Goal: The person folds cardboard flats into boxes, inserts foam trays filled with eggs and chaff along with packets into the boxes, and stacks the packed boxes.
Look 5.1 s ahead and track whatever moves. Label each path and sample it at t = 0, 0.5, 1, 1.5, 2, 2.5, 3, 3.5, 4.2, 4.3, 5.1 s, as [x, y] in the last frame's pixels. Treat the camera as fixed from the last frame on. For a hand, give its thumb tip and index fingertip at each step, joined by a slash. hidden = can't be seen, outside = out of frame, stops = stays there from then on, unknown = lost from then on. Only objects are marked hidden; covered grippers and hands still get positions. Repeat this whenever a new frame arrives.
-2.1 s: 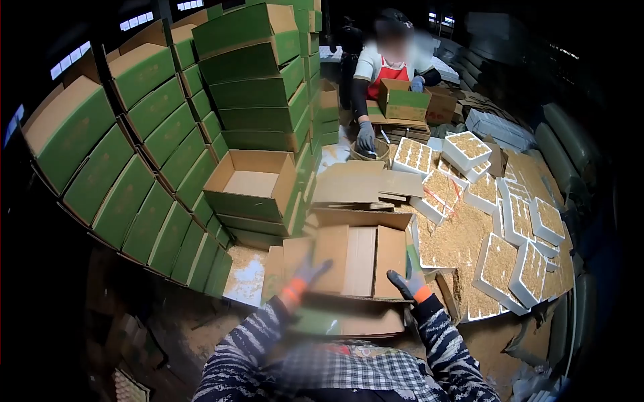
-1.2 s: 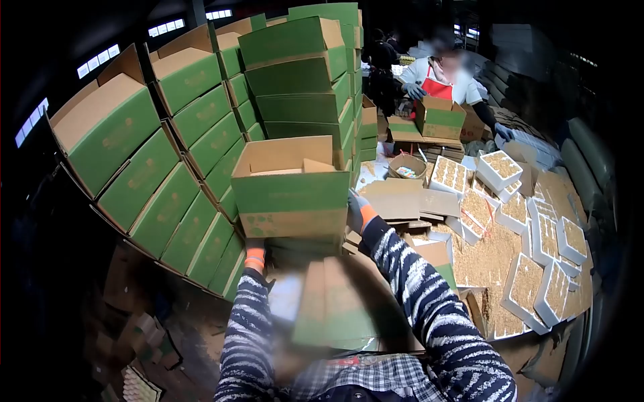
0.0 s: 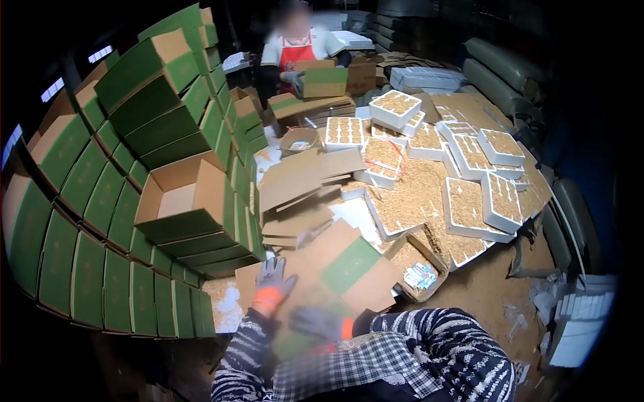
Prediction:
green cardboard box: [322, 281] [340, 276] [367, 276] [354, 266] [309, 256] [317, 252] [308, 256] [316, 255] [313, 250] [319, 250] [342, 217]
white foam tray of chaff: hidden hidden [398, 210] [398, 210] [398, 210] [398, 210] [397, 208] [407, 165] [298, 247] [314, 247] [314, 247]
left hand: [295, 278]/[279, 258] [305, 253]/[306, 231] [310, 231]/[314, 219] [240, 251]/[242, 237] [285, 296]/[294, 275] [248, 255]/[249, 243] [248, 259]/[243, 231] [262, 243]/[257, 225] [259, 254]/[245, 225] [260, 254]/[246, 228] [268, 302]/[271, 299]
right hand: [312, 338]/[293, 316] [349, 251]/[351, 230] [343, 275]/[348, 259] [368, 257]/[350, 231] [356, 267]/[352, 272] [403, 220]/[409, 225] [412, 206]/[427, 210] [455, 163]/[450, 146] [343, 229]/[334, 213] [377, 225]/[369, 212] [416, 258]/[420, 251]

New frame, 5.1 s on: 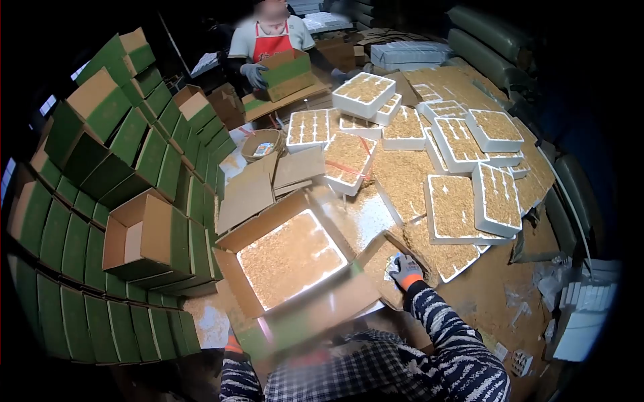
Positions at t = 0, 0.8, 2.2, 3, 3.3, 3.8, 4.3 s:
green cardboard box: [287, 256] [287, 256] [290, 242] [225, 204] [136, 198] [127, 229] [127, 229]
green cardboard box: [312, 317] [312, 317] [312, 317] [312, 317] [312, 317] [312, 317] [300, 289]
brown cardboard sheet: [248, 193] [242, 189] [289, 246] [196, 222] [106, 216] [110, 233] [110, 233]
left hand: [240, 322]/[245, 318] [222, 226]/[223, 212] [252, 275]/[252, 252] [145, 285]/[136, 266] [124, 275]/[114, 274] [199, 288]/[183, 280] [256, 279]/[242, 265]
right hand: [393, 271]/[398, 262] [393, 268]/[393, 261] [332, 211]/[313, 197] [262, 202]/[265, 161] [149, 204]/[166, 167] [251, 253]/[242, 229] [305, 302]/[289, 280]

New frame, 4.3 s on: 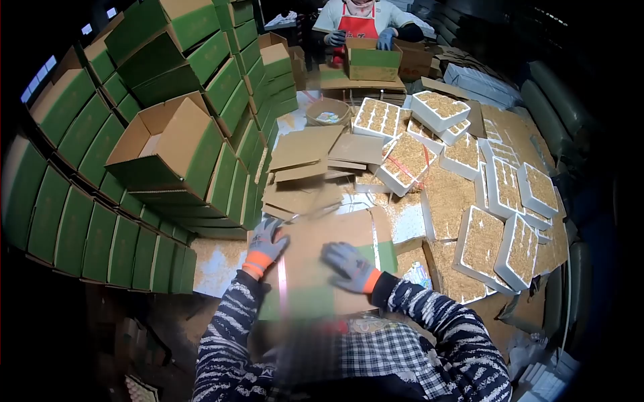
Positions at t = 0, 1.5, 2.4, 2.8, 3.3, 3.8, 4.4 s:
green cardboard box: [322, 266] [302, 270] [328, 254] [342, 244] [323, 205] [313, 244] [313, 239]
left hand: [287, 242]/[278, 223] [255, 341]/[238, 333] [270, 193]/[268, 186] [315, 252]/[327, 243] [251, 213]/[263, 197] [280, 290]/[296, 278] [246, 219]/[243, 193]
right hand: [333, 281]/[326, 254] [318, 242]/[317, 224] [401, 283]/[371, 243] [361, 294]/[334, 253] [361, 235]/[362, 212] [465, 265]/[479, 271] [466, 262]/[480, 266]

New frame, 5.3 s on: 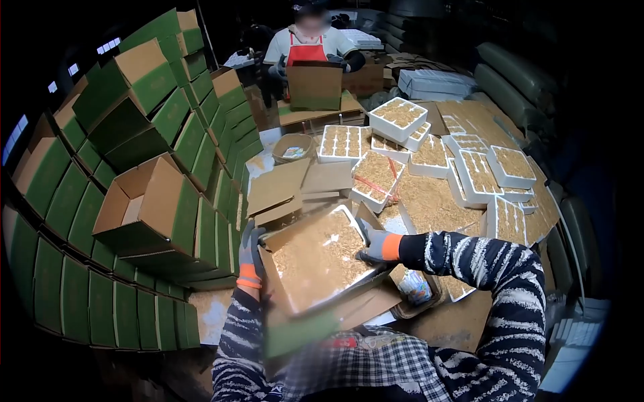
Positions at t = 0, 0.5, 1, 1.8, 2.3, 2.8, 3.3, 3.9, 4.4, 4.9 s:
green cardboard box: [317, 263] [333, 267] [333, 267] [333, 267] [333, 267] [321, 272] [216, 153] [130, 189] stops
green cardboard box: [332, 322] [332, 322] [332, 322] [332, 322] [332, 322] [332, 322] [332, 322] [332, 322] [314, 303] [316, 307]
white foam tray of chaff: [317, 256] [330, 268] [330, 268] hidden hidden hidden hidden hidden hidden hidden
brown cardboard sheet: [277, 186] [278, 185] [249, 180] [348, 241] [328, 267] [314, 278] [176, 173] [111, 189] hidden hidden
small packets: hidden hidden [408, 283] [415, 226] hidden hidden hidden hidden hidden hidden
red plastic strap: [262, 314] [262, 314] [262, 314] [262, 314] [262, 314] [262, 314] [262, 314] [262, 314] [274, 278] hidden
left hand: [259, 235]/[255, 220] [262, 207]/[266, 200] [213, 215]/[205, 203] [284, 268]/[295, 262] [289, 277]/[304, 270] [295, 287]/[283, 276] [106, 247]/[92, 241] [156, 267]/[139, 262] [284, 291]/[271, 274] [279, 295]/[277, 277]
right hand: [354, 256]/[358, 215] [384, 232]/[386, 224] [405, 292]/[410, 287] [409, 230]/[407, 212] [360, 267]/[345, 265] [356, 267]/[359, 229] [276, 165]/[292, 111] [234, 228]/[230, 201] [322, 311]/[310, 286] [336, 288]/[333, 270]

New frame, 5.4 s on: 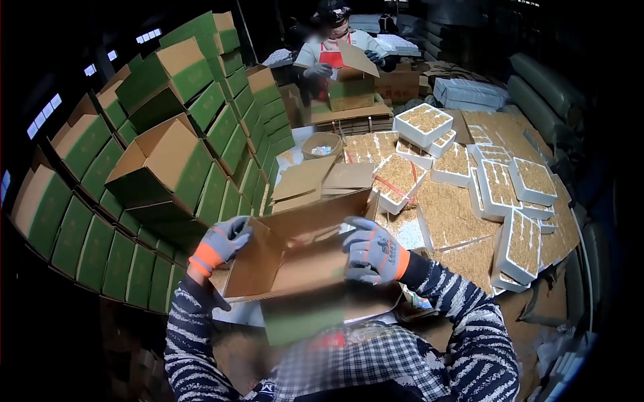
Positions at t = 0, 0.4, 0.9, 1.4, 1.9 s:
green cardboard box: [302, 256] [322, 246] [324, 219] [323, 258] [324, 260]
white foam tray of chaff: [465, 269] [465, 269] [465, 269] [465, 269] [469, 287]
left hand: [250, 235]/[249, 223] [303, 255]/[314, 240] [242, 241]/[243, 228] [315, 284]/[320, 275] [273, 234]/[267, 216]
right hand: [350, 274]/[356, 263] [330, 272]/[325, 243] [346, 232]/[342, 202] [433, 282]/[450, 273] [474, 313]/[489, 320]

